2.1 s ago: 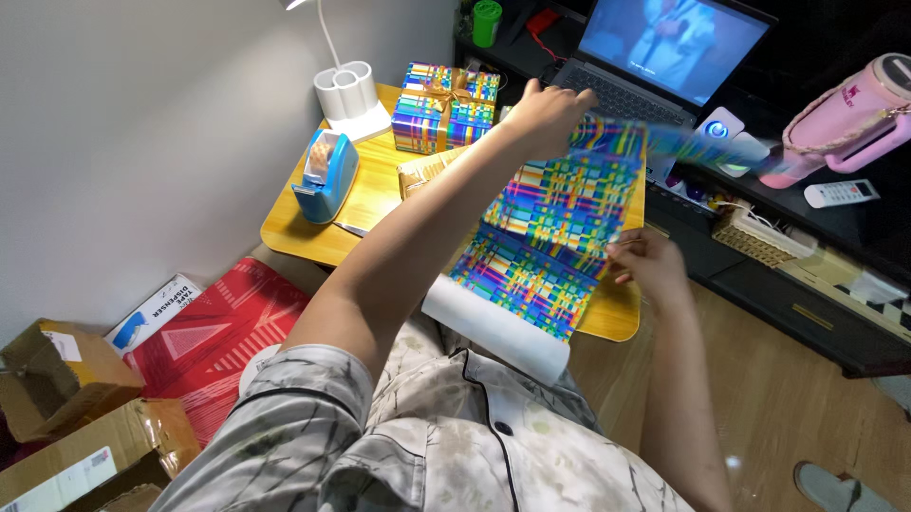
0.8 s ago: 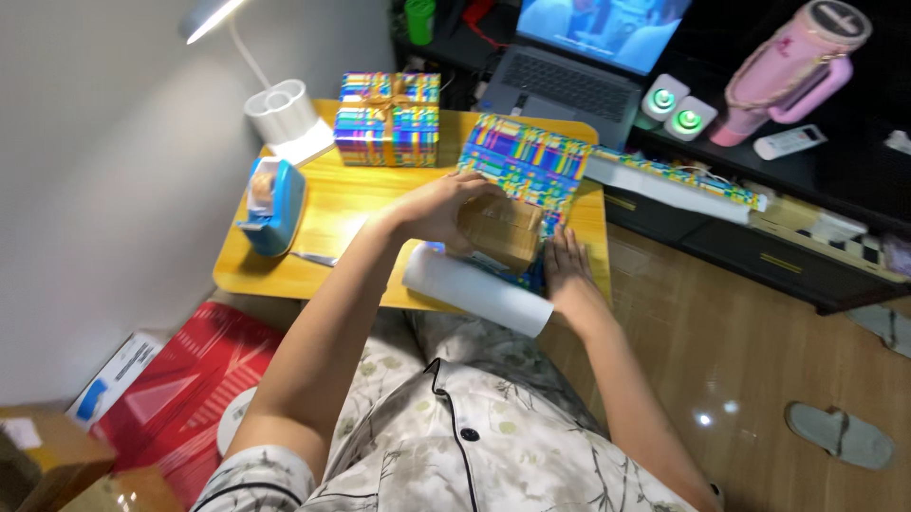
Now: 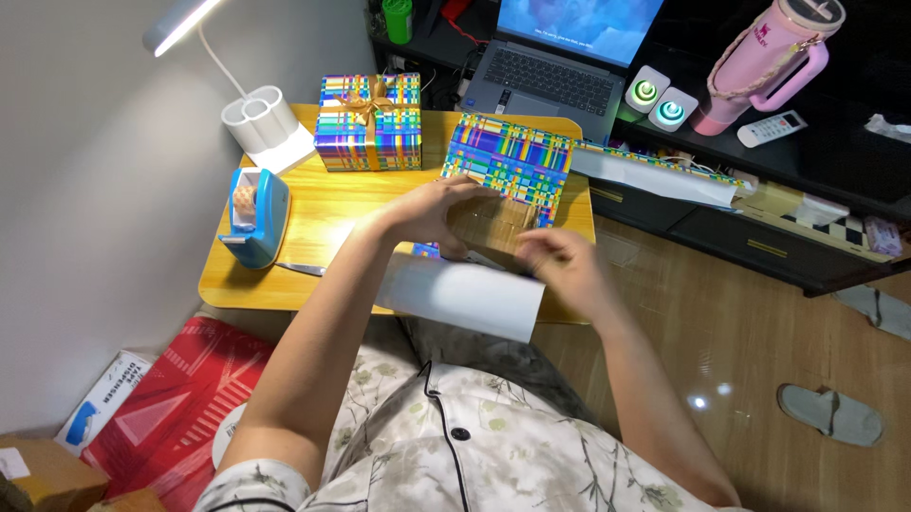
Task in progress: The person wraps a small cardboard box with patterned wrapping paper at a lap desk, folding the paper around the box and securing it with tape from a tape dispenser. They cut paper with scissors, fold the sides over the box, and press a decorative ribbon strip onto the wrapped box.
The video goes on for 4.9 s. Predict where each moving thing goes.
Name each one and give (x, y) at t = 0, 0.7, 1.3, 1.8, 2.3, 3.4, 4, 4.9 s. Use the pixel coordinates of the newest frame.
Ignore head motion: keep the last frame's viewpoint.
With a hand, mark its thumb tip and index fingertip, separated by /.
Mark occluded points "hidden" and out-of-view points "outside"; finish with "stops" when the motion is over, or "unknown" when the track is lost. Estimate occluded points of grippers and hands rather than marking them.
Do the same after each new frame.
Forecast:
blue multicolored plaid wrapping paper: (501, 185) (504, 184) (502, 186) (504, 181) (518, 188) (509, 191) (512, 189) (502, 205)
small closed cardboard box with a white label: (491, 228) (503, 225) (504, 222) (509, 216) (479, 201) (411, 204) (378, 225) outside
left hand: (458, 257)/(496, 193) (462, 261)/(503, 190) (466, 258)/(502, 187) (464, 253)/(501, 184) (447, 248)/(456, 164) (381, 260)/(380, 161) (377, 282)/(335, 189) outside
right hand: (530, 260)/(528, 246) (548, 244)/(563, 237) (541, 245)/(534, 248) (541, 252)/(526, 248) (546, 253)/(557, 229) (485, 272)/(486, 229) (456, 265)/(463, 205) (82, 479)/(14, 446)

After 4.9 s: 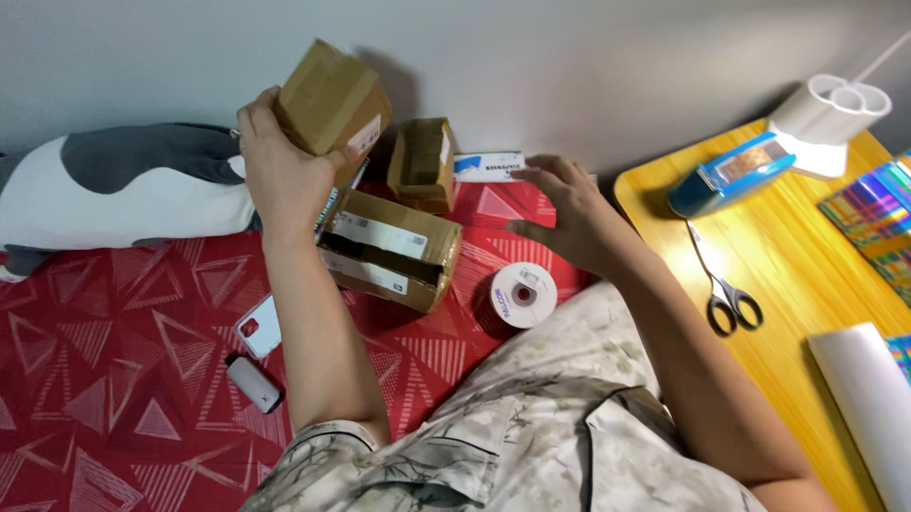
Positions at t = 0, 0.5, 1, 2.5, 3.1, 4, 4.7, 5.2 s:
blue multicolored plaid wrapping paper: (875, 405) (875, 405) (875, 405) (875, 405) (894, 362) (711, 408) (891, 369) (313, 108)
small closed cardboard box with a white label: (333, 108) (255, 204) (239, 296) stops
pastel striped wrapping paper with a white back: (336, 199) (336, 199) (333, 174) (781, 368) (733, 295) (794, 347) (665, 247) (625, 206)
left hand: (344, 149)/(272, 92) (270, 245)/(202, 213) (300, 211)/(309, 177) (659, 211)/(649, 220) (604, 148)/(588, 165) (675, 187)/(648, 201) (564, 151)/(525, 164) (613, 208)/(590, 218)
right hand: (515, 227)/(518, 173) (473, 230)/(469, 182) (472, 241)/(464, 194) outside (887, 487)/outside (778, 509)/(820, 467) (903, 480)/outside (404, 113)/(339, 57)

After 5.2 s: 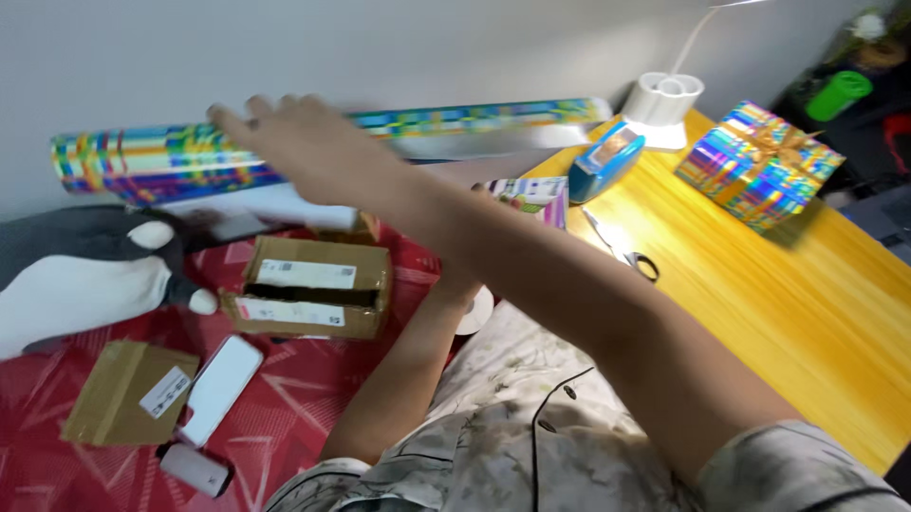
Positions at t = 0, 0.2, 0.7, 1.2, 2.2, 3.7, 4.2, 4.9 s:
blue multicolored plaid wrapping paper: (192, 164) (193, 197) (455, 162) stops
pastel striped wrapping paper with a white back: (527, 202) (531, 209) (613, 294) (848, 269) (812, 399) outside (850, 321) (858, 323)
left hand: (518, 206)/(500, 219) (513, 210)/(494, 219) (557, 203)/(538, 193) (791, 304)/(763, 268) (799, 317)/(811, 322) (748, 251)/(736, 263) (777, 286)/(760, 291) (790, 352)/(735, 347)
right hand: (295, 152)/(209, 106) (275, 193)/(186, 111) (642, 275)/(637, 225) (839, 299)/(825, 312) (814, 338)/(793, 327) outside (785, 365)/(777, 355) (754, 405)/(764, 382)

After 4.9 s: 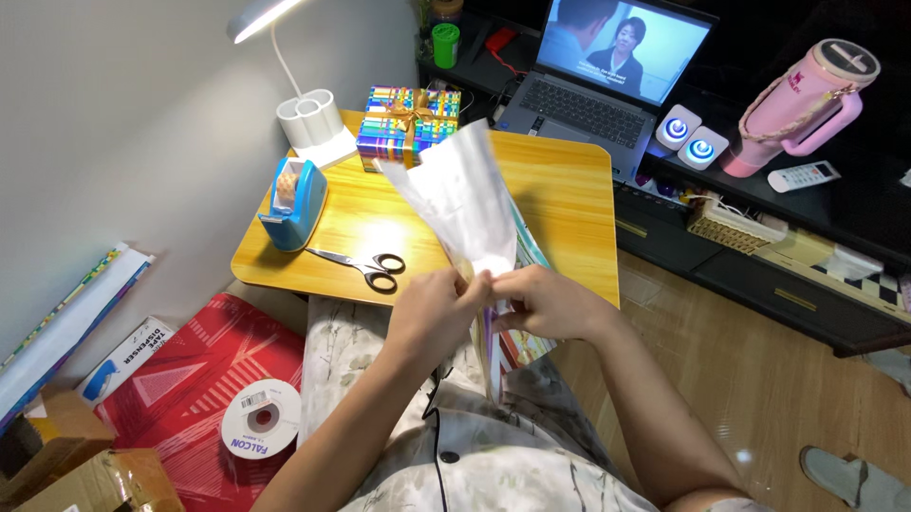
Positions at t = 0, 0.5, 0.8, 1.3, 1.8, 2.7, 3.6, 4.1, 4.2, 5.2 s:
pastel striped wrapping paper with a white back: (477, 242) (469, 246) (472, 251) (486, 259) (493, 264) (515, 262) (452, 270) (452, 270) (452, 270) (489, 287)
left hand: (484, 279)/(461, 299) (461, 293)/(439, 297) (463, 288)/(454, 294) (470, 297)/(464, 241) (486, 338)/(492, 322) (368, 284)/(366, 266) (316, 355)/(303, 335) (73, 451)/(57, 437) (9, 493)/outside (59, 438)/outside
right hand: (495, 331)/(489, 310) (483, 322)/(477, 304) (476, 327)/(481, 307) (487, 320)/(488, 311) (504, 333)/(503, 317) (695, 266)/(689, 280) (353, 327)/(337, 306) (239, 405)/(212, 386) (225, 418)/(198, 399) (479, 229)/(517, 229)

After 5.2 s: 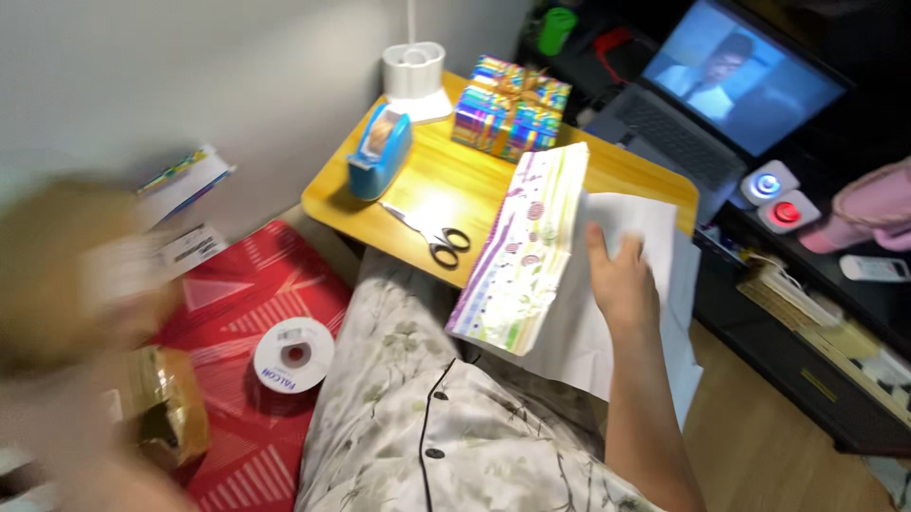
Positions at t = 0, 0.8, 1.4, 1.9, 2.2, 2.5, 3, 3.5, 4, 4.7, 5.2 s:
small closed cardboard box with a white label: (78, 270) (617, 254) (610, 244) (601, 242) (599, 258) (613, 256) (618, 256) (621, 249) (599, 243) hidden hidden
pastel striped wrapping paper with a white back: (576, 284) (570, 291) (579, 285) (571, 285) (569, 291) (576, 291) (592, 301) (585, 283) (617, 288) (625, 265) (614, 274)
left hand: (185, 306)/outside (582, 287)/(611, 211) (579, 279)/(622, 204) (589, 226)/(587, 200) (588, 226)/(578, 220) (607, 253)/(602, 200) (611, 299)/(640, 227) (463, 201)/(449, 188) (568, 202)/(554, 208) (657, 264)/(631, 267) (623, 273)/(613, 214)
right hand: (588, 223)/(622, 234) (487, 316)/(486, 290) (580, 316)/(609, 292) (564, 327)/(628, 284) (580, 317)/(649, 291) (599, 313)/(642, 290) (592, 321)/(642, 293) (618, 305)/(699, 268) (583, 281)/(655, 246) (643, 274)/(610, 259) (631, 272)/(620, 251)

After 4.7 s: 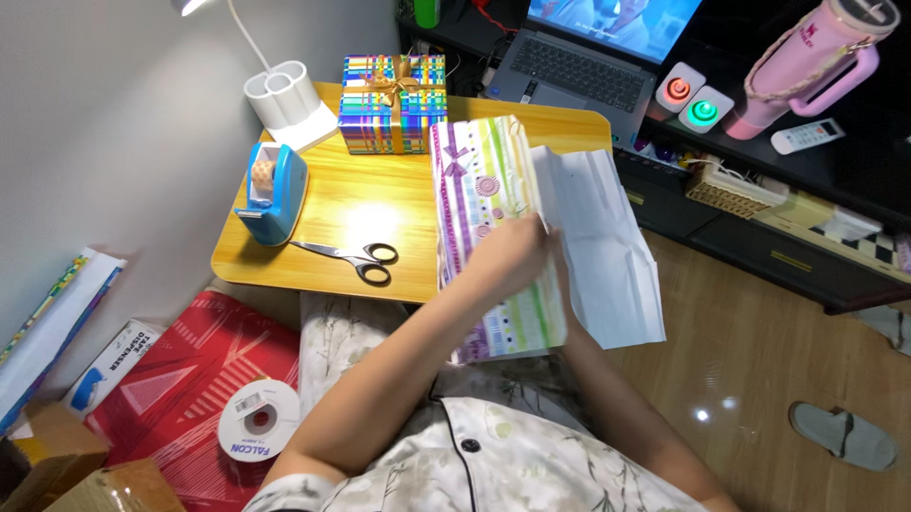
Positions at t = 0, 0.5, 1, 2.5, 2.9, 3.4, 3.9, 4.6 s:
pastel striped wrapping paper with a white back: (527, 242) (519, 255) (524, 249) (501, 238) (501, 237) (500, 243) (502, 234) (516, 255)
left hand: (553, 232)/(534, 241) (526, 252)/(499, 197) (547, 246)/(518, 190) (522, 269)/(527, 240) (526, 271)/(525, 237) (514, 267)/(527, 236) (529, 247)/(525, 204) (528, 257)/(524, 229)
right hand: (554, 241)/(521, 236) (537, 246)/(525, 227) (540, 245)/(526, 226) (492, 243)/(492, 230) (491, 246)/(491, 226) (494, 245)/(497, 228) (509, 231)/(512, 217) (597, 273)/(598, 253)

